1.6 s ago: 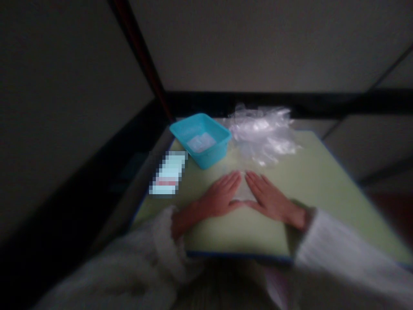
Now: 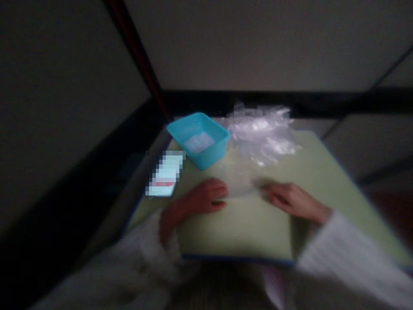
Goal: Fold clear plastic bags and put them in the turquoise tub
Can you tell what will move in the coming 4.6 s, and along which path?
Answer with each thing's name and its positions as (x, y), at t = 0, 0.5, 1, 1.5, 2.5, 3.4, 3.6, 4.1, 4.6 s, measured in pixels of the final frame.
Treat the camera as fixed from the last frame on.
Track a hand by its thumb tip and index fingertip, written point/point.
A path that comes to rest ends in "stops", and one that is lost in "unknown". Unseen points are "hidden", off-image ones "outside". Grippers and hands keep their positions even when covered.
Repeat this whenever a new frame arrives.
clear plastic bag: (241, 181) (243, 180) (247, 189) (243, 199) stops
left hand: (224, 204)/(226, 197) (220, 194)/(225, 197) (225, 187)/(219, 192) (221, 178)/(219, 178) (213, 178)/(216, 168) (220, 183)/(224, 178) (222, 186)/(227, 178) (221, 185)/(226, 178) (240, 208)/(240, 180)
right hand: (268, 197)/(261, 196) (268, 191)/(263, 192) (273, 182)/(276, 187) (262, 180)/(267, 183) (266, 199)/(257, 181) (263, 217)/(251, 178) unknown

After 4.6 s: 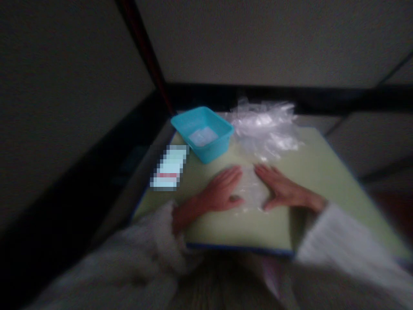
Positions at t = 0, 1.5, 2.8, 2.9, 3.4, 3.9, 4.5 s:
left hand: (242, 202)/(243, 175) (239, 211)/(239, 175) (227, 180)/(231, 181) (227, 181)/(231, 182) stops
right hand: (263, 211)/(254, 169) (267, 212)/(257, 169) (269, 217)/(269, 219) (268, 215)/(267, 217) (260, 211)/(262, 217) (271, 212)/(273, 216) (268, 214)/(275, 221)

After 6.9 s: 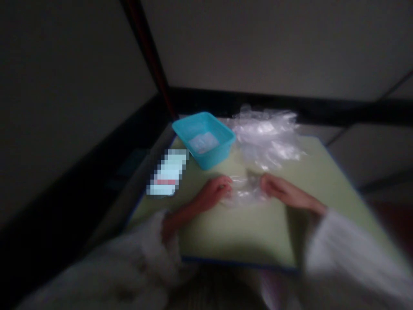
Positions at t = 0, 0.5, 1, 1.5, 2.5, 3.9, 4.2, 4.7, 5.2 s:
left hand: (230, 188)/(233, 187) (227, 186)/(226, 179) stops
right hand: (263, 189)/(266, 192) (258, 178)/(262, 174) (259, 175)/(263, 172) (263, 182)/(266, 176) (263, 181)/(264, 181) (250, 192)/(248, 173) stops

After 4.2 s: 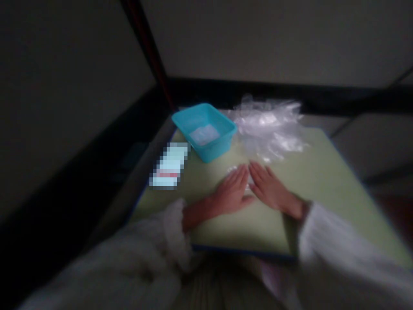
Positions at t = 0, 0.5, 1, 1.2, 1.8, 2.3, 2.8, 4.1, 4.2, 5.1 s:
clear plastic bag: (248, 179) (248, 179) (248, 179) (248, 179) (246, 179) (239, 179) stops
left hand: (255, 199)/(249, 173) (251, 198)/(245, 173) (239, 193)/(237, 170) (240, 196)/(237, 170) (226, 189)/(234, 166) (220, 177)/(231, 167) (241, 206)/(250, 187) (242, 214)/(252, 191) (240, 213)/(251, 188) (238, 207)/(243, 181)
right hand: (250, 186)/(248, 169) (249, 187)/(248, 167) (252, 186)/(250, 166) (264, 179)/(257, 165) (267, 169)/(262, 170) (263, 190)/(263, 199) (261, 192)/(261, 195) (263, 195)/(259, 196) (262, 194)/(259, 195) (247, 198)/(242, 196)

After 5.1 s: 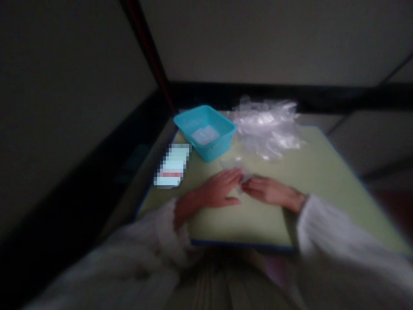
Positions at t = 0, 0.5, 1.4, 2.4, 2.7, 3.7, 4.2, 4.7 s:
clear plastic bag: (240, 172) (240, 172) (240, 172) (240, 172) (240, 172) (240, 172) (240, 172) (242, 181)
left hand: (240, 204)/(244, 179) (240, 205)/(244, 179) (241, 204)/(245, 179) (239, 216)/(253, 189) (238, 217)/(252, 192) (229, 183)/(235, 168) (224, 170)/(227, 158) (234, 190)/(240, 183)
right hand: (248, 194)/(244, 194) (248, 193)/(244, 195) (243, 200)/(243, 198) (265, 193)/(256, 191) (267, 193)/(261, 194) (265, 193)/(261, 196) (264, 194)/(258, 195) (260, 196)/(251, 195)

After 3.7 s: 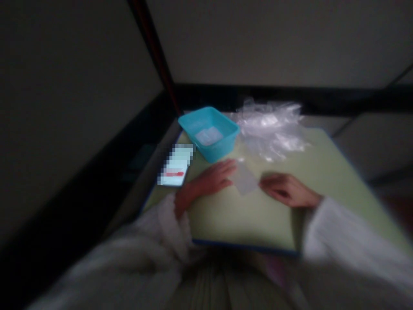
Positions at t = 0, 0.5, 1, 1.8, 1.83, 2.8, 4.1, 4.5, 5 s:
left hand: (232, 184)/(237, 169) (227, 171)/(229, 158) (237, 191)/(243, 184) (241, 231)/(259, 199) (241, 232)/(259, 199) (236, 194)/(234, 197) (235, 191)/(235, 192) (236, 189)/(235, 194) (236, 184)/(230, 189)
right hand: (268, 194)/(263, 197) (266, 195)/(260, 196) (263, 198)/(254, 196) (253, 185)/(245, 168) (253, 185)/(245, 168) (256, 199)/(258, 201) (257, 194)/(252, 191) (255, 195)/(251, 191) (253, 180)/(254, 173)

